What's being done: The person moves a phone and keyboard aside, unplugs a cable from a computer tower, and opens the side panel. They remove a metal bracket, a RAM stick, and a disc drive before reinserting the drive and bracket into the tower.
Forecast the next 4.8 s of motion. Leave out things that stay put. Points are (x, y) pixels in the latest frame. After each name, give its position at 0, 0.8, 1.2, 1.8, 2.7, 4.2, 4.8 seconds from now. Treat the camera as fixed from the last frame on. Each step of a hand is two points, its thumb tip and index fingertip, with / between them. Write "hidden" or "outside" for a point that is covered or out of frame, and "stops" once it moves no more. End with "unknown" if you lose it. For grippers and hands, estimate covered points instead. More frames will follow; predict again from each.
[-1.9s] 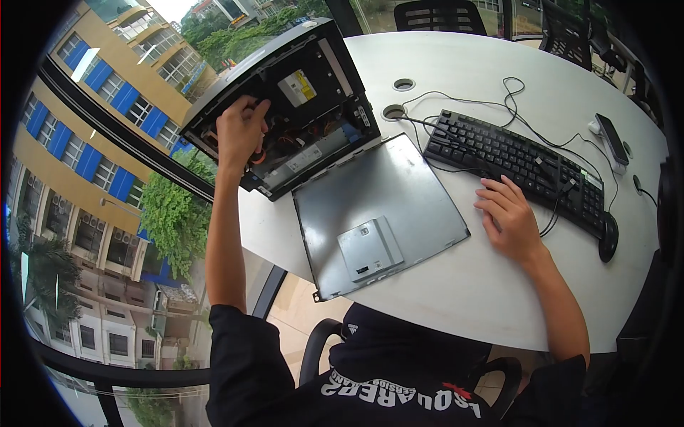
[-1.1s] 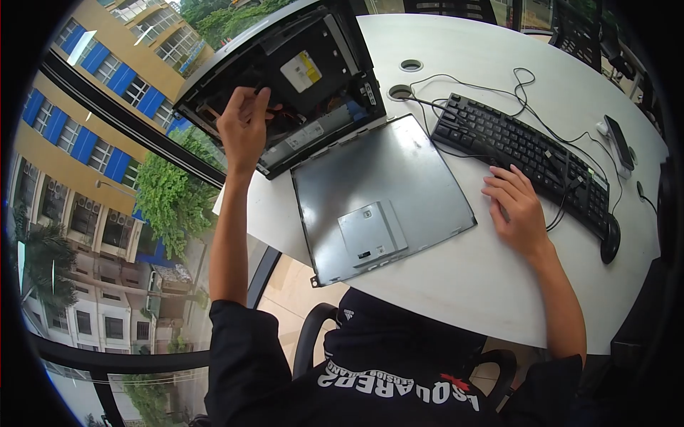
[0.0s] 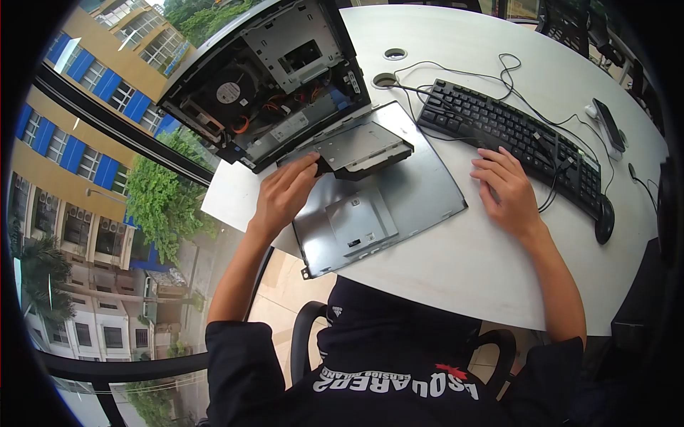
silver metal drive bracket: (295, 46) (295, 46) (295, 46) (295, 46) (290, 42) (274, 47) (267, 57)
left hand: (314, 176)/(312, 170) (290, 101)/(282, 89) (233, 31)/(215, 20) (227, 22)/(225, 30) stops
right hand: (485, 183)/(478, 175) (484, 186)/(478, 178) (488, 172)/(482, 161) (292, 57)/(290, 54) (290, 40)/(289, 51) (274, 44)/(275, 56) (269, 48)/(272, 62)

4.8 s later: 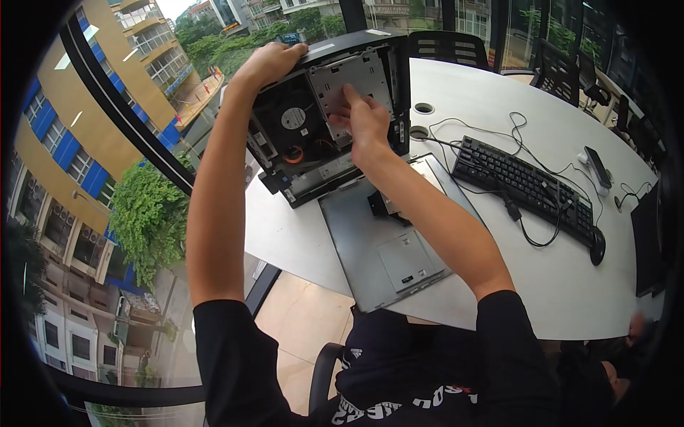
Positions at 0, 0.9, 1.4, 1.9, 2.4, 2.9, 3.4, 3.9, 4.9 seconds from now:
silver metal drive bracket: (351, 94) (385, 150) (406, 189) (409, 191) (397, 194) stops
left hand: (305, 47)/(291, 55) (290, 53)/(284, 52) (296, 49)/(282, 56) stops
right hand: (347, 85)/(344, 99) (405, 136)/(403, 154) (402, 184)/(425, 192) (407, 177)/(420, 181) (383, 112)/(381, 108) (369, 138)/(370, 122) (370, 154)/(367, 115) (368, 153)/(366, 116) (364, 116)/(359, 115)

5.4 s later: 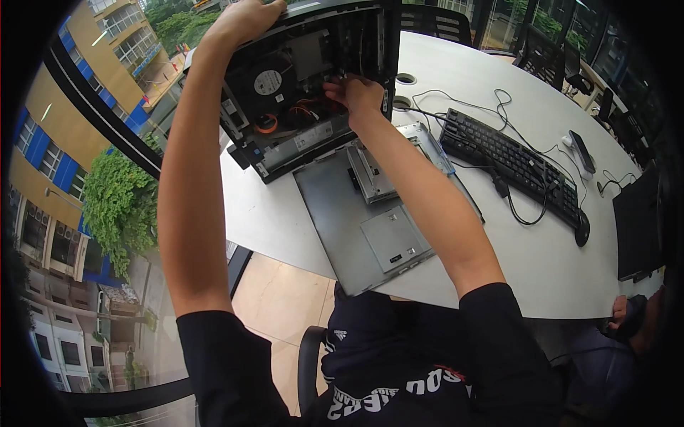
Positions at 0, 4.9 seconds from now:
right hand: (348, 83)/(344, 75) (403, 145)/(413, 156)

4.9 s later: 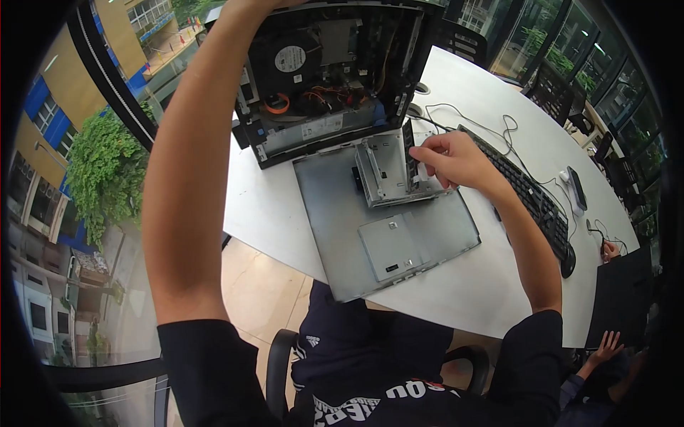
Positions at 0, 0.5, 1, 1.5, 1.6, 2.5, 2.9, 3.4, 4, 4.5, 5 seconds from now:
orange SATA cable: (277, 106) (277, 106) (277, 106) (270, 109) (267, 110) (315, 169) (385, 220) (396, 217) stops
left hand: outside outside outside outside outside outside outside outside (413, 57)/(399, 50) (420, 50)/(407, 46) (405, 82)/(406, 69)
right hand: (418, 152)/(425, 165) (373, 126)/(373, 124) (300, 136)/(299, 113) (275, 119)/(281, 119) (279, 124)/(281, 126) (338, 186)/(348, 190) (390, 232)/(395, 211) (482, 246)/(482, 241) (477, 261)/(477, 258) (477, 262)/(475, 259) (476, 255)/(473, 250)

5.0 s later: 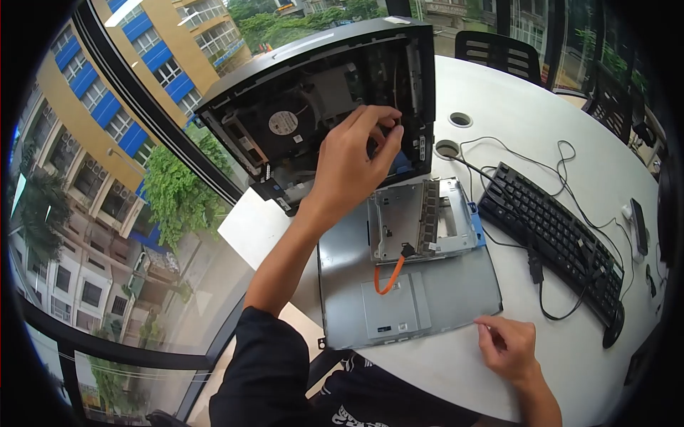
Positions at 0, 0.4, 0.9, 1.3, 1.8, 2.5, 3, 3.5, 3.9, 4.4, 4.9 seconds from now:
left hand: (395, 132)/(395, 116) (412, 204)/(406, 192) (458, 264)/(457, 260) (405, 157)/(398, 157) (351, 142)/(347, 154) (364, 143)/(357, 154) (340, 130)/(332, 128) (332, 145)/(326, 146) (349, 161)/(336, 148) (324, 159)/(319, 145) (327, 159)/(321, 151)
right hand: (485, 328)/(481, 322) (486, 320)/(483, 314) (492, 330)/(494, 319) (496, 325)/(491, 319) (496, 322)/(490, 317) (490, 328)/(485, 321) (491, 325)/(485, 320) (479, 338)/(474, 333) (478, 345)/(476, 340) stops

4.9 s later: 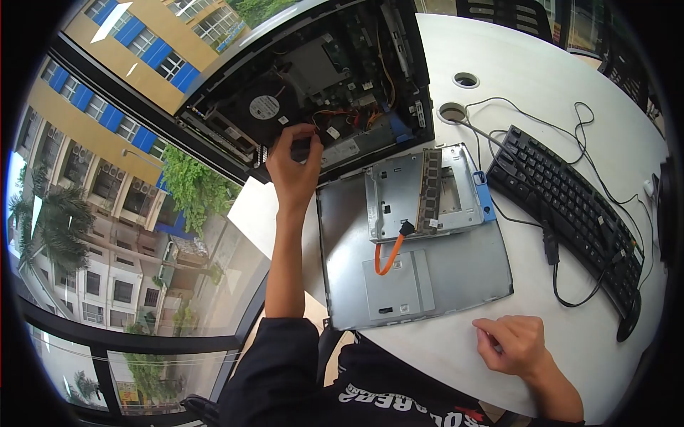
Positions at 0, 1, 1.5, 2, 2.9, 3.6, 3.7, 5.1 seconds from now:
left hand: (317, 136)/(309, 129) (325, 135)/(321, 131) (331, 133)/(328, 128) outside/(134, 391) (214, 359)/(164, 315) (200, 300)/(162, 269) (243, 265)/(214, 234) (392, 253)/(386, 243)
right hand: (485, 330)/(481, 327) (485, 330)/(482, 328) (483, 332)/(481, 328) (484, 335)/(479, 328) (574, 350)/(608, 335) (570, 311)/(613, 268) (576, 296)/(621, 247) (481, 200)/(477, 177)

